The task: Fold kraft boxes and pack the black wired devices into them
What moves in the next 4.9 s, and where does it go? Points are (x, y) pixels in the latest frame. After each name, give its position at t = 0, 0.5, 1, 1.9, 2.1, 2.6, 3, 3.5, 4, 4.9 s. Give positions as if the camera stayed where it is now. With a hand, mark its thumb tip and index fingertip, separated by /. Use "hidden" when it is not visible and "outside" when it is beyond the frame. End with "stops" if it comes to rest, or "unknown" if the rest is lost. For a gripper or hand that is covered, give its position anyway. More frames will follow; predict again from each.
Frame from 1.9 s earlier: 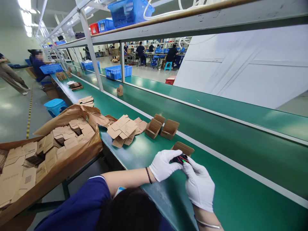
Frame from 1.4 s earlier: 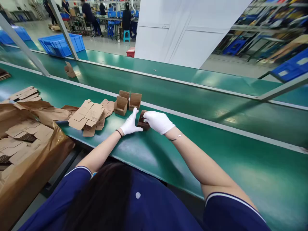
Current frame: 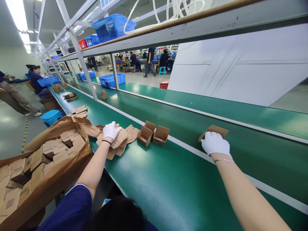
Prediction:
small kraft box: (214, 133) (113, 108) stops
small kraft box: (118, 136) (143, 143) (158, 165) (158, 158) (160, 161) (157, 148) (176, 163) (167, 164) stops
black wired device: hidden hidden hidden hidden hidden outside outside outside (285, 181) (175, 192)
left hand: (121, 127)/(115, 125) (141, 127)/(139, 122) (149, 140)/(151, 149) (158, 150)/(159, 149) (157, 150)/(161, 155) (154, 150)/(154, 145) (164, 166)/(162, 158) (165, 175)/(160, 148) (167, 171)/(165, 154) (165, 161)/(165, 151)
right hand: (203, 135)/(202, 137) (149, 145)/(151, 133) (170, 149)/(171, 148) (167, 157)/(165, 151) (167, 158)/(161, 155) (178, 159)/(171, 153) (168, 163)/(162, 159) (238, 168)/(233, 166) (269, 169)/(269, 173) (181, 179)/(178, 175)

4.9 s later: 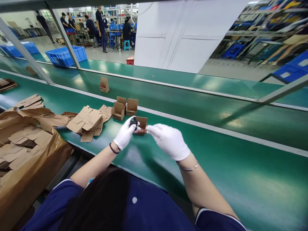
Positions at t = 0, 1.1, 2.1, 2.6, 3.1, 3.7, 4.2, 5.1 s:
small kraft box: (141, 126) (141, 126) (141, 126) (139, 121) (140, 124) (152, 115) (166, 98) (120, 85)
black wired device: (134, 123) (156, 143) (114, 119) (125, 120) hidden hidden hidden hidden
small kraft box: hidden hidden hidden (85, 119) (85, 119) (85, 119) (89, 118) (135, 132)
left hand: (136, 122)/(135, 116) (146, 146)/(150, 128) (139, 137)/(128, 115) (139, 132)/(138, 120) (139, 133)/(137, 121) (122, 119)/(121, 110) (93, 106)/(88, 107) (124, 112)/(125, 119)
right hand: (148, 130)/(146, 130) (145, 132)/(146, 135) (146, 123)/(146, 118) (137, 128)/(138, 127) (129, 123)/(129, 120) (151, 123)/(150, 123) (160, 103)/(162, 100) (142, 115)/(144, 114)

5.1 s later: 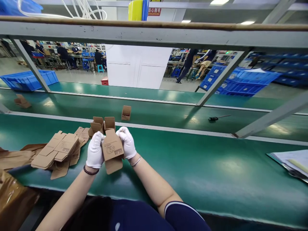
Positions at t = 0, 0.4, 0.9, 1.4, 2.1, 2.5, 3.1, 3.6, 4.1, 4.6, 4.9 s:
small kraft box: (112, 151) (109, 149) (113, 147) (114, 146) (116, 140) (122, 138) (119, 141) stops
black wired device: (213, 119) (213, 119) (213, 119) (213, 119) (213, 119) (213, 119) (213, 119) (213, 119) (171, 101) (138, 135) (125, 142)
left hand: (99, 133)/(103, 140) (100, 132)/(100, 134) (110, 139)/(111, 139) (114, 144)/(116, 144) (109, 147)/(111, 138) (118, 147)/(110, 134) (118, 150)/(112, 135) (139, 173)/(145, 164) (138, 171)/(144, 162) (135, 139)/(134, 135) (127, 142)/(125, 140)
right hand: (118, 133)/(120, 132) (112, 143)/(111, 137) (117, 142)/(116, 140) (118, 143)/(113, 141) (117, 144)/(111, 138) (117, 147)/(116, 146) (143, 132)/(142, 129) (176, 119)/(177, 115) (164, 117)/(166, 116) (135, 144)/(135, 136) (136, 155)/(135, 152)

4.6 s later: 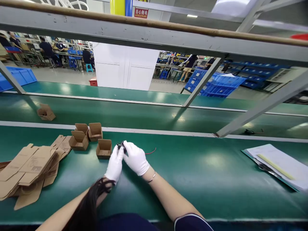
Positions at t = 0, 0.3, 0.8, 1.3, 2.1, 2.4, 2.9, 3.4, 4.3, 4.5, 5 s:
small kraft box: (104, 149) (104, 149) (104, 149) (104, 149) (104, 149) (104, 149) (106, 144) (105, 145) (127, 117) (125, 118) (84, 125)
black wired device: (122, 148) (108, 155) (114, 169) (109, 169) (107, 165) (104, 158) hidden hidden hidden hidden hidden
small kraft box: hidden hidden hidden (18, 169) (18, 169) (18, 169) (18, 169) (18, 169) (27, 167) (36, 162) (44, 168)
left hand: (122, 147)/(122, 142) (112, 151)/(111, 148) (115, 166)/(116, 147) (114, 168)/(117, 157) (114, 165)/(112, 155) (108, 165)/(102, 148) (109, 155)/(106, 143) (109, 156)/(106, 144) (39, 146)/(22, 145) (43, 147)/(26, 146) (59, 138)/(60, 129)
right hand: (122, 152)/(122, 142) (123, 165)/(122, 162) (118, 153)/(117, 153) (116, 172)/(116, 171) (110, 166)/(111, 155) (118, 149)/(114, 145) (104, 154)/(106, 154) (102, 154)/(106, 154) (126, 121)/(127, 119) (117, 122)/(119, 121) (82, 149)/(87, 130)

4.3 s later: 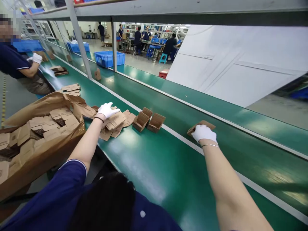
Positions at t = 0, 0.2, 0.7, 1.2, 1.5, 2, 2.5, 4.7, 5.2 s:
small kraft box: (201, 128) (204, 130) (175, 116) stops
small kraft box: (113, 119) (117, 120) (142, 130) (155, 150) (152, 146) (163, 148) (163, 152) hidden hidden
left hand: (120, 110)/(113, 105) (121, 112)/(114, 106) (145, 114)/(145, 107) (155, 127)/(153, 133) (156, 128)/(151, 131) (161, 139)/(160, 140) (161, 144)/(161, 147) unknown
right hand: (195, 132)/(198, 131) (186, 127)/(189, 127) (155, 133)/(162, 119) (174, 136)/(170, 135) (166, 142)/(159, 132) (166, 145)/(164, 143) (168, 149)/(162, 148) unknown

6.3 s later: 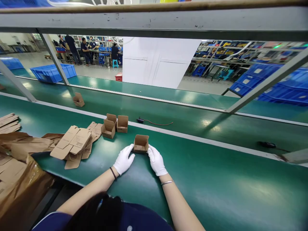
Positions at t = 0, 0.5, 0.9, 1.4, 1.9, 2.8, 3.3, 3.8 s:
black wired device: (266, 145) (266, 145) (266, 145) (266, 145) (266, 145) (266, 145) (257, 114) (168, 158)
left hand: (133, 155)/(134, 145) (133, 155)/(134, 145) (133, 155)/(133, 145) (133, 155)/(133, 145) (132, 154)/(132, 143) (147, 180)/(151, 180) (149, 174)/(155, 172) (161, 161)/(160, 152)
right hand: (149, 149)/(145, 145) (149, 149)/(146, 145) (149, 149)/(146, 145) (148, 148)/(146, 145) (148, 149)/(145, 145) (212, 137)/(217, 135) (204, 132)/(204, 131) (162, 163)/(160, 152)

